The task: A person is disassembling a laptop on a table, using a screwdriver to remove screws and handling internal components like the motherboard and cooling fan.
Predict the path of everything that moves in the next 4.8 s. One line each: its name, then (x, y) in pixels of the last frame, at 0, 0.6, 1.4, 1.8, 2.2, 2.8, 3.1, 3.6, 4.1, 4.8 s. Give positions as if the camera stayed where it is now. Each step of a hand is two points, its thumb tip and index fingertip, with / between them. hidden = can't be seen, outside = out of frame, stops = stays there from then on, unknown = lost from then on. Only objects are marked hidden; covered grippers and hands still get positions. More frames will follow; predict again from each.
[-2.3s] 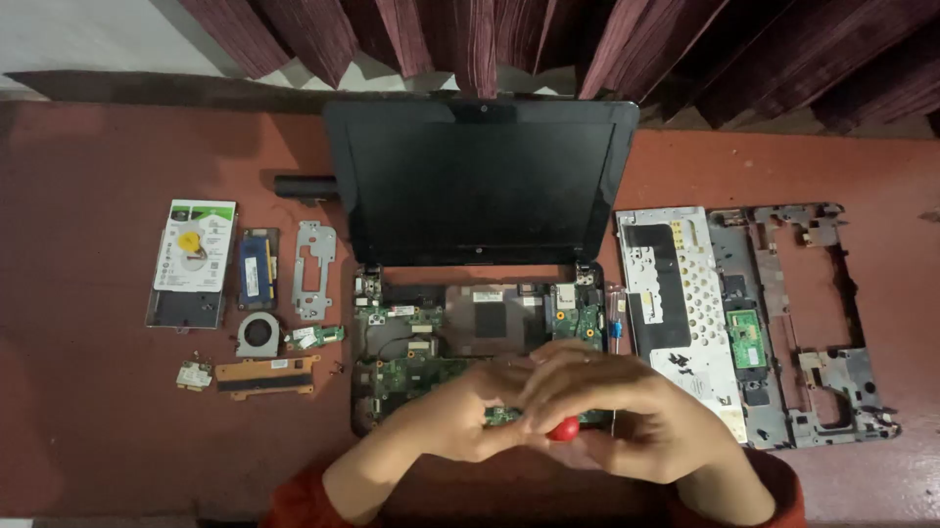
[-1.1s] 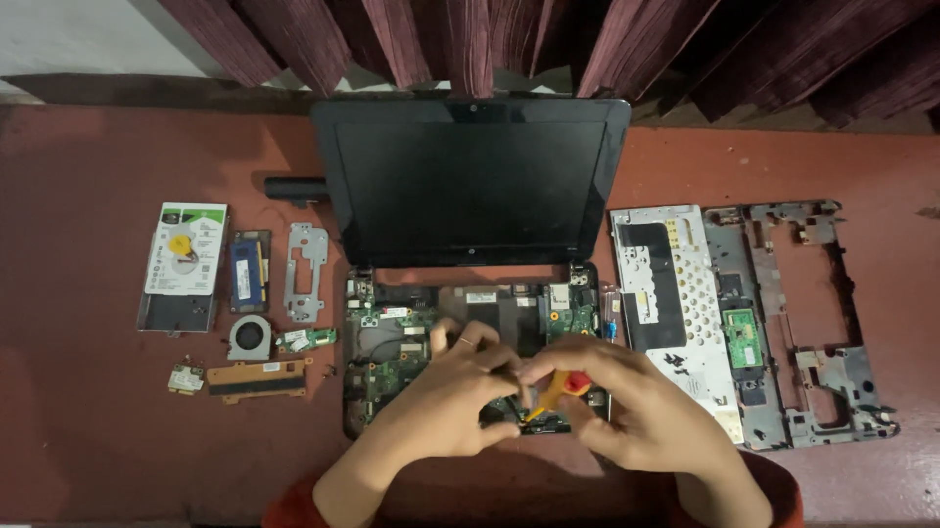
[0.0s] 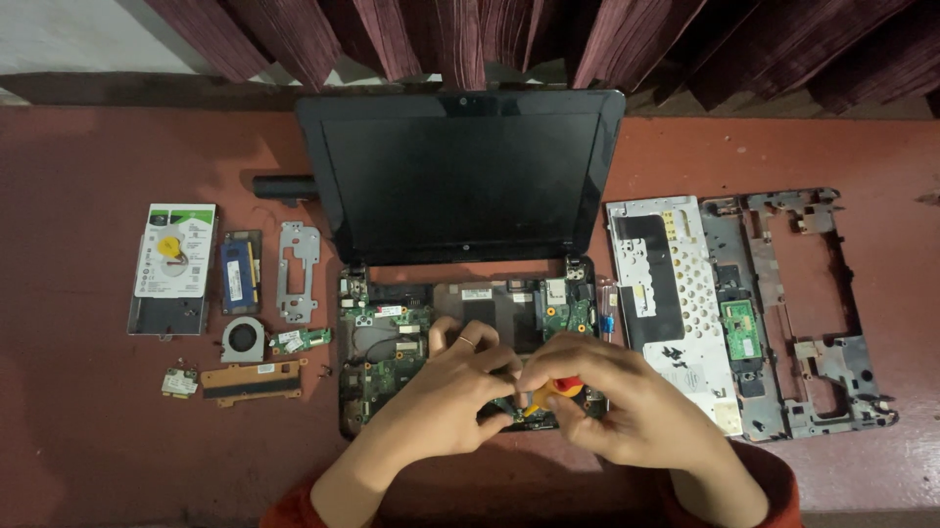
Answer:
yellow screwdriver with red cap: (551, 393) (562, 389) (588, 367) (586, 364) (595, 356) (605, 385) (606, 390) (624, 384) (613, 380) (601, 382)
left hand: (511, 423)/(516, 403) (518, 425)/(519, 402) (527, 419)/(524, 389) (522, 404)/(516, 400) (521, 424)/(515, 388) (528, 412)/(513, 422) (524, 416)/(513, 415) (514, 414)/(512, 417) (523, 423)/(520, 419) (314, 378)/(312, 385)
right hand: (547, 401)/(522, 386) (565, 394)/(543, 376) (602, 361)/(593, 344) (601, 360)/(590, 340) (610, 345)/(599, 326) (608, 355)/(620, 328) (614, 352)/(625, 333) (638, 350)/(651, 335) (633, 341)/(644, 323) (636, 335)/(639, 320)

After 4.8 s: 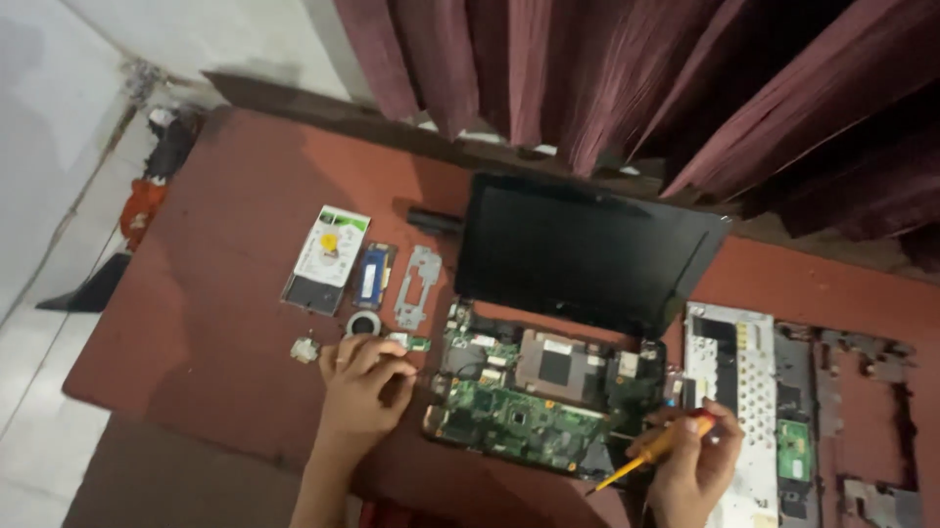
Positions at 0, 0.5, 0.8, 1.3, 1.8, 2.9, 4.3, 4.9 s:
yellow screwdriver with red cap: (654, 450) (643, 448) (596, 447) (463, 469) (592, 448) (747, 390) (694, 345) (698, 341)
left hand: (414, 374)/(409, 379) (412, 376)/(415, 373) (397, 381)/(408, 371) (446, 444)/(441, 413) (447, 447)/(445, 417) (510, 366)/(507, 338) (630, 410)/(651, 378) (694, 351)/(681, 333)
right hand: (695, 418)/(700, 406) (656, 437)/(699, 410) (586, 454)/(645, 417) (456, 476)/(472, 486) (586, 435)/(632, 458) (722, 383)/(805, 397) (695, 378)/(675, 366) (696, 353)/(698, 322)

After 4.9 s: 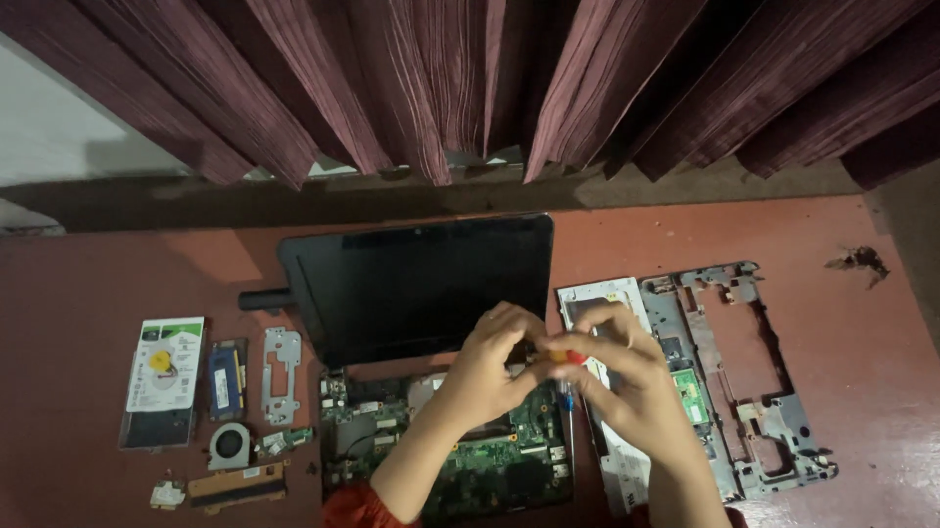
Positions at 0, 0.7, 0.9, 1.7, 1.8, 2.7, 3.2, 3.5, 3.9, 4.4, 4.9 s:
yellow screwdriver with red cap: (558, 355) (545, 355) (545, 352) (561, 350) (573, 354) (567, 400) (494, 423) (491, 423) (603, 380) (581, 363) (571, 356)
left hand: (562, 362)/(546, 348) (552, 364)/(553, 348) (551, 372)/(566, 328) (565, 380)/(542, 321) (534, 374)/(524, 339) (472, 403)/(482, 387) (281, 484)/(281, 482) (278, 483)/(287, 482) (304, 479)/(305, 470) (440, 457)/(434, 432) (460, 475)/(458, 456)
right hand: (555, 374)/(546, 342) (541, 381)/(542, 331) (549, 372)/(574, 306) (550, 362)/(567, 336) (570, 368)/(577, 338) (571, 413)/(596, 404) (512, 422)/(516, 411) (496, 427)/(514, 415) (606, 383)/(655, 362) (573, 364)/(583, 345) (569, 364)/(577, 364)

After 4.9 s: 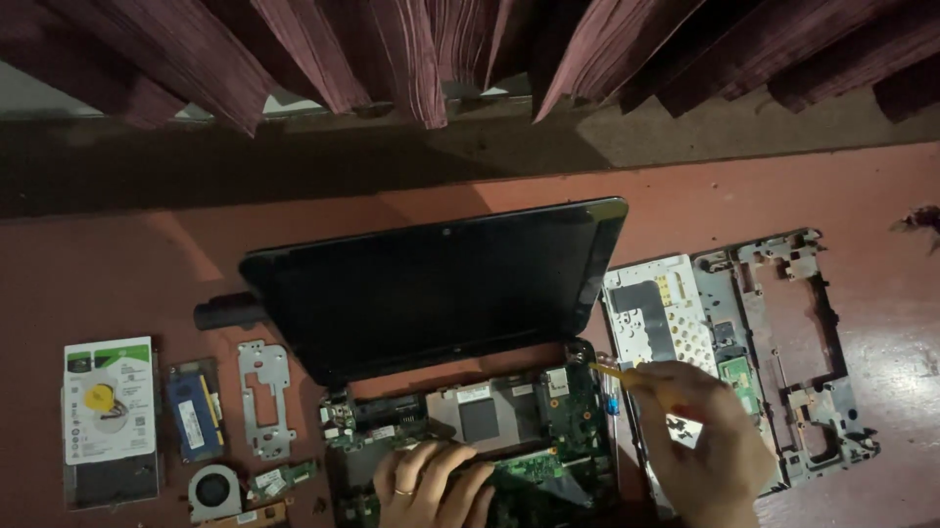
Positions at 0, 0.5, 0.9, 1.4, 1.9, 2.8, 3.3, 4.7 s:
yellow screwdriver with red cap: (646, 383) (641, 412) (648, 393) (655, 391) (648, 396) (643, 393) (634, 401) (677, 393)
left hand: (493, 492)/(488, 468) (540, 403)/(578, 368) (640, 398)/(653, 376) (647, 397)/(646, 388) (662, 406)/(643, 387) (641, 391)/(631, 370) (632, 391)/(628, 369) (612, 460)/(582, 387)
right hand: (643, 391)/(656, 395) (651, 445)/(688, 476) (645, 437)/(627, 388) (648, 435)/(637, 386) (628, 417)/(631, 382) (641, 418)/(639, 380) (623, 424)/(631, 387) (665, 393)/(703, 378)

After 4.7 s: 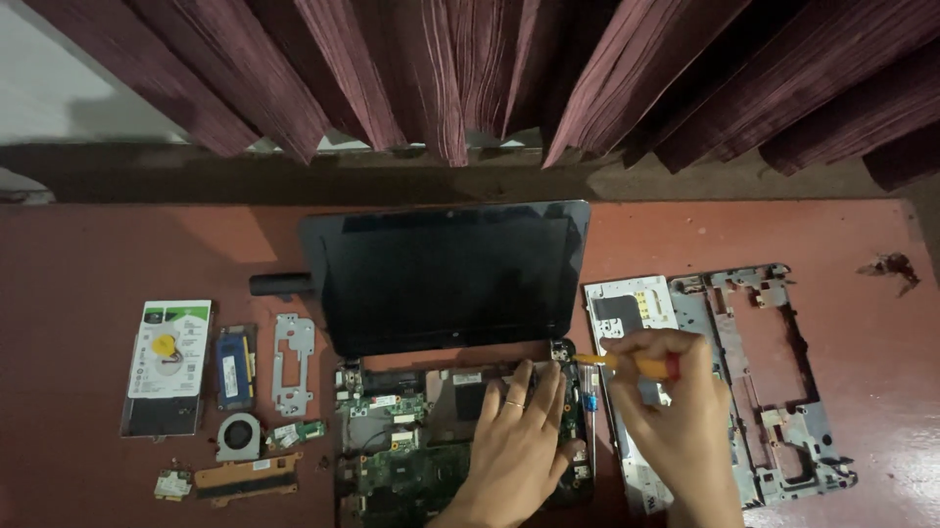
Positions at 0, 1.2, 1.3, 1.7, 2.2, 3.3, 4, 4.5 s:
yellow screwdriver with red cap: (629, 364) (405, 437) (399, 428) (372, 391) (341, 392) (291, 398) (329, 379) (326, 367)
left hand: (584, 445)/(561, 379) (308, 485)/(312, 479) (316, 482)/(312, 476) (318, 477)/(314, 471) (321, 477)/(309, 467) (361, 379)/(327, 378) (349, 379)/(330, 382) (349, 382)/(330, 382)
right hand: (620, 365)/(649, 350) (409, 436)/(431, 411) (401, 425)/(427, 407) (371, 395)/(396, 372) (338, 389)/(356, 393) (286, 417)/(256, 378) (360, 380)/(324, 383) (326, 375)/(324, 339)

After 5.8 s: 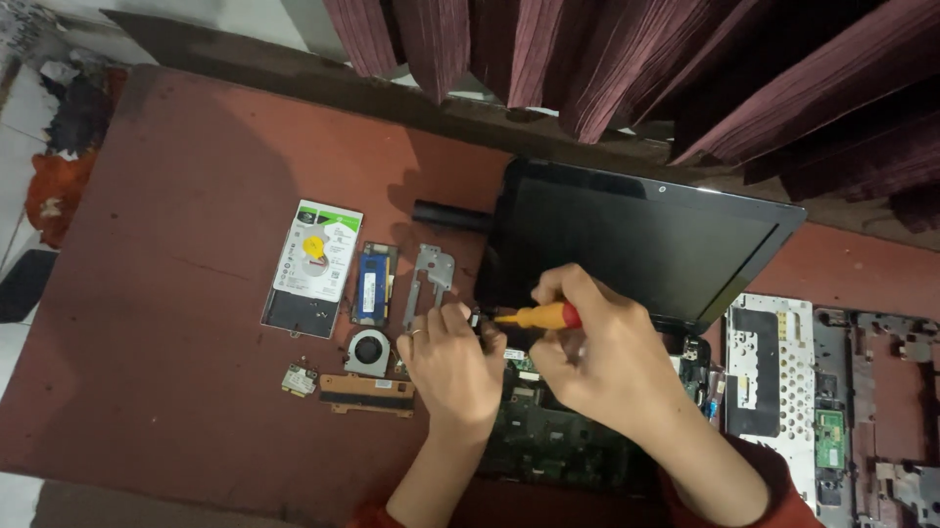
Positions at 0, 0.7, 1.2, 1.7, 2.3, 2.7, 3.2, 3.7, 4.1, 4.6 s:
yellow screwdriver with red cap: (535, 317) (553, 320) (602, 353) (624, 403) (611, 407) (618, 409) (633, 408) (828, 509) outside outside
left hand: (487, 331)/(464, 321) (489, 330)/(466, 320) (509, 354)/(496, 326) (418, 431)/(415, 416) (440, 415)/(419, 391) (444, 406)/(448, 398) (439, 397)/(445, 405) (459, 457)/(464, 429) (623, 505)/(624, 473) (620, 501)/(643, 482)
right hand: (550, 341)/(544, 306) (559, 331)/(583, 313) (606, 354)/(650, 352) (636, 407)/(676, 395) (625, 406)/(661, 398) (633, 409)/(671, 404) (650, 411)/(689, 403) (900, 498)/(851, 496) outside outside

